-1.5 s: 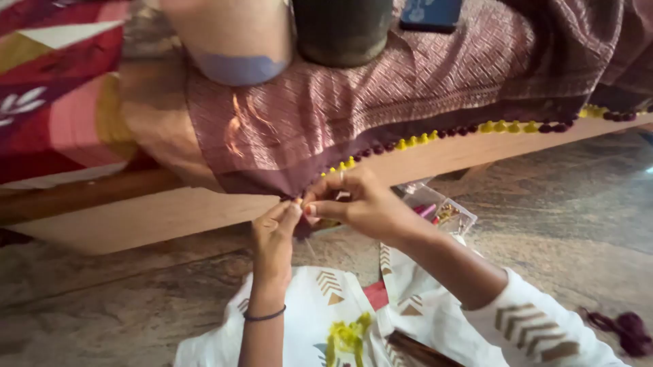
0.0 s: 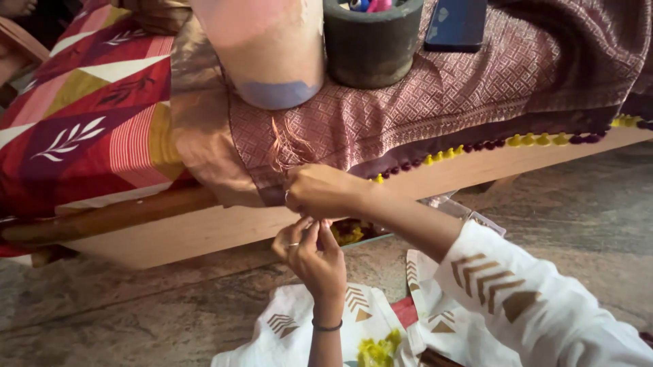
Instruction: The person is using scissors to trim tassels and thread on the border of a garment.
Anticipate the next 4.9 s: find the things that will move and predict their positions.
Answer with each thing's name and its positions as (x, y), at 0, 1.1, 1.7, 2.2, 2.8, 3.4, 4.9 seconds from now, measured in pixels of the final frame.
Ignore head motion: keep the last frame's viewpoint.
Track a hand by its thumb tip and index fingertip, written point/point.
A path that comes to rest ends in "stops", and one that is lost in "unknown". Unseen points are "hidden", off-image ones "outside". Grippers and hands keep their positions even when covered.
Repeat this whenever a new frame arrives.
maroon patterned saree with tassels: (428, 107) (428, 107) (424, 110) (417, 111) (421, 107) (416, 114) (421, 113)
right hand: (302, 211)/(307, 208) (360, 233)/(344, 225) (304, 215)/(309, 207) (302, 219)/(306, 212) (304, 216)/(310, 209) (340, 215)/(336, 208) (366, 226)/(353, 218)

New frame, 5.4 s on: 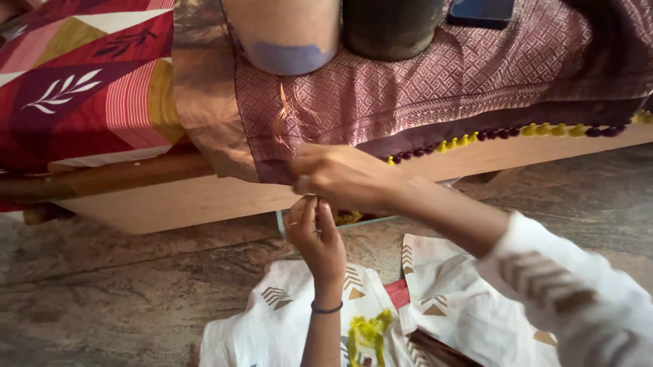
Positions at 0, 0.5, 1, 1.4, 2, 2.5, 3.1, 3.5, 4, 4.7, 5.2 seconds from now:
left hand: (324, 204)/(320, 195) (325, 207)/(326, 201) (325, 205)/(320, 202) (328, 201)/(327, 205) (332, 204)/(331, 208) (335, 202)/(334, 204) (341, 208)/(336, 194) (320, 196)/(319, 192) (323, 198)/(320, 196) (311, 196)/(314, 195) (321, 195)/(318, 198)
right hand: (312, 200)/(315, 192) (340, 192)/(338, 190) (353, 209)/(332, 199) (342, 208)/(337, 196) (342, 200)/(333, 197) (346, 191)/(341, 196) (337, 188)/(333, 190) (336, 201)/(338, 201) (338, 197)/(340, 187) (337, 201)/(340, 200) (345, 196)/(344, 193)

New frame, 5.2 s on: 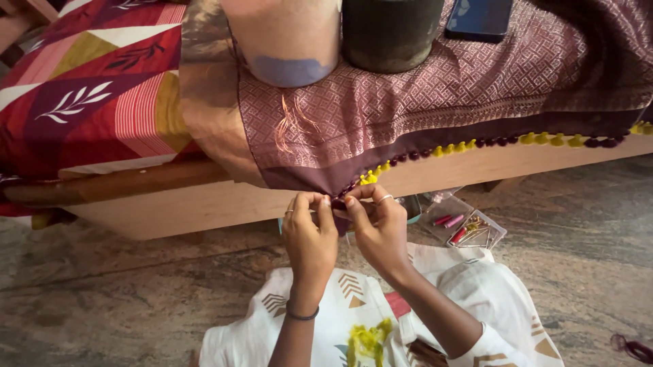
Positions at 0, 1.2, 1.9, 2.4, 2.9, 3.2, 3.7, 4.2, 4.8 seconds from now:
maroon thread bundle with needle: (341, 221) (337, 216) (336, 212) (336, 211) (342, 210) (345, 209) (350, 208) (347, 210) (349, 216)
left hand: (326, 198)/(323, 202) (336, 198)/(333, 194) (327, 202)/(327, 200) (319, 195)/(318, 198) (352, 198)/(367, 195) (347, 194)/(360, 202) (339, 197)/(338, 180) (327, 194)/(328, 196) (356, 197)/(348, 211)
right hand: (350, 200)/(349, 197) (349, 197)/(347, 186) (343, 202)/(348, 194) (358, 190)/(360, 184) (366, 184)/(366, 176) (366, 178)/(365, 178) (370, 182)/(368, 181) (364, 182)/(364, 181) (359, 190)/(361, 185)

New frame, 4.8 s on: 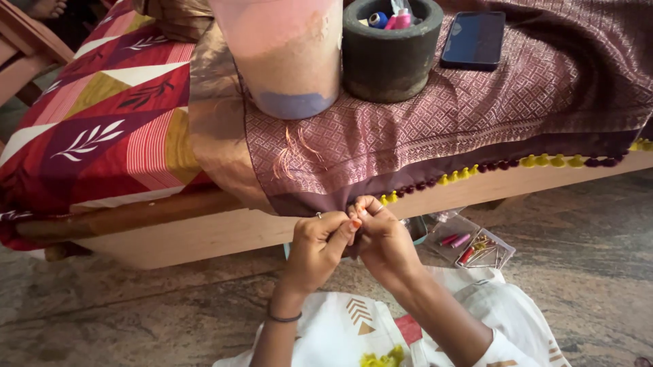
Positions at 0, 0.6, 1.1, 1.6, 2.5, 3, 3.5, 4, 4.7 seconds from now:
maroon patterned saree with tassels: (437, 120) (439, 118) (437, 133) (425, 121) (427, 133) (436, 128) (434, 128) (426, 132) (411, 128)
large black-handled scissors: hidden hidden hidden hidden (406, 280) (411, 280) (443, 259) (444, 244) (434, 228)
maroon thread bundle with needle: (347, 242) (350, 248) (372, 233) (372, 233) (372, 233) (372, 233) (360, 230) (370, 241) (361, 252)
left hand: (355, 221)/(348, 235) (325, 221)/(339, 231) (338, 236)/(339, 235) (324, 232)/(326, 232) (326, 234)/(327, 235) (330, 230)/(331, 232) (339, 217)/(334, 223) (339, 216)/(348, 217) (340, 231)/(352, 231)
right hand: (359, 213)/(361, 208) (355, 216)/(357, 213) (380, 298)/(383, 286) unknown

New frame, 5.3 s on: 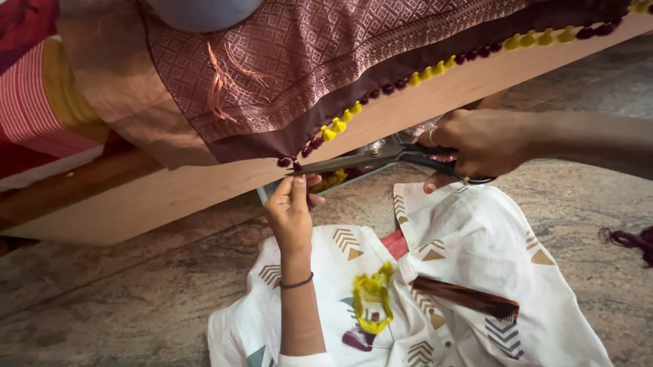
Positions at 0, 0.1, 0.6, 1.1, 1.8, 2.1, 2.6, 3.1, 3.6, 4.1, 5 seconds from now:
maroon patterned saree with tassels: (362, 43) (362, 44) (359, 46) (350, 41) (350, 41) (350, 41) (392, 51) (414, 30) (393, 32) stops
large black-handled scissors: (392, 153) (392, 152) (389, 154) (453, 342) hidden hidden hidden hidden hidden hidden hidden
maroon thread bundle with needle: (307, 198) (307, 199) (310, 193) (284, 212) (338, 221) (453, 235) (462, 291) stops
left hand: (300, 176)/(313, 174) (301, 175)/(313, 173) (295, 171)/(307, 172) (274, 182)/(287, 181) (290, 199)/(296, 196) (285, 198)/(285, 199) (260, 180)/(260, 170) (273, 178)/(278, 178) (265, 170)/(267, 163) (281, 167)/(285, 164) (280, 165)/(283, 163)
right hand: (426, 196)/(442, 167) (427, 194)/(438, 167) (427, 192)/(438, 165) (512, 353)/(507, 341) (378, 238)/(389, 251) (494, 260)/(505, 271) (439, 240)/(442, 218) (438, 85)/(423, 90) (448, 72)/(439, 73) (446, 70)/(433, 71) (436, 77)/(420, 78)

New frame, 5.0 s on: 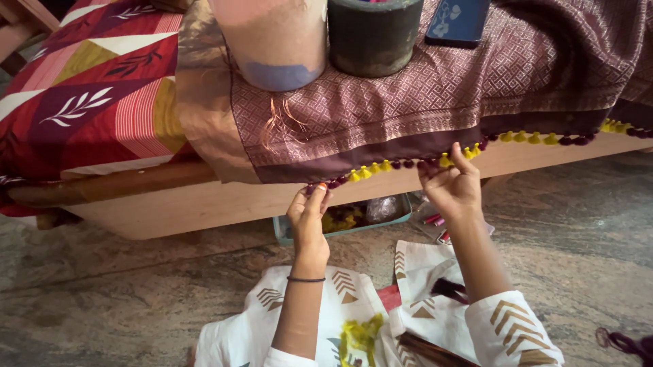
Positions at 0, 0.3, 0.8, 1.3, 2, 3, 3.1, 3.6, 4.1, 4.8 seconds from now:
left hand: (320, 188)/(323, 187) (320, 188)/(321, 185) (322, 189)/(322, 187) (319, 191)/(320, 190) (265, 206)/(302, 180) (304, 193)/(311, 191) (311, 195)/(317, 192) (303, 196)/(307, 187) (317, 187)/(325, 186) (300, 184)/(341, 175)
right hand: (456, 144)/(443, 142) (375, 172)/(367, 169) (341, 181)/(336, 179) (339, 199)/(343, 197) (437, 155)/(425, 157) (446, 148)/(437, 154) (445, 149)/(437, 158) (443, 148)/(436, 151) (447, 146)/(443, 157) (455, 143)/(452, 152)

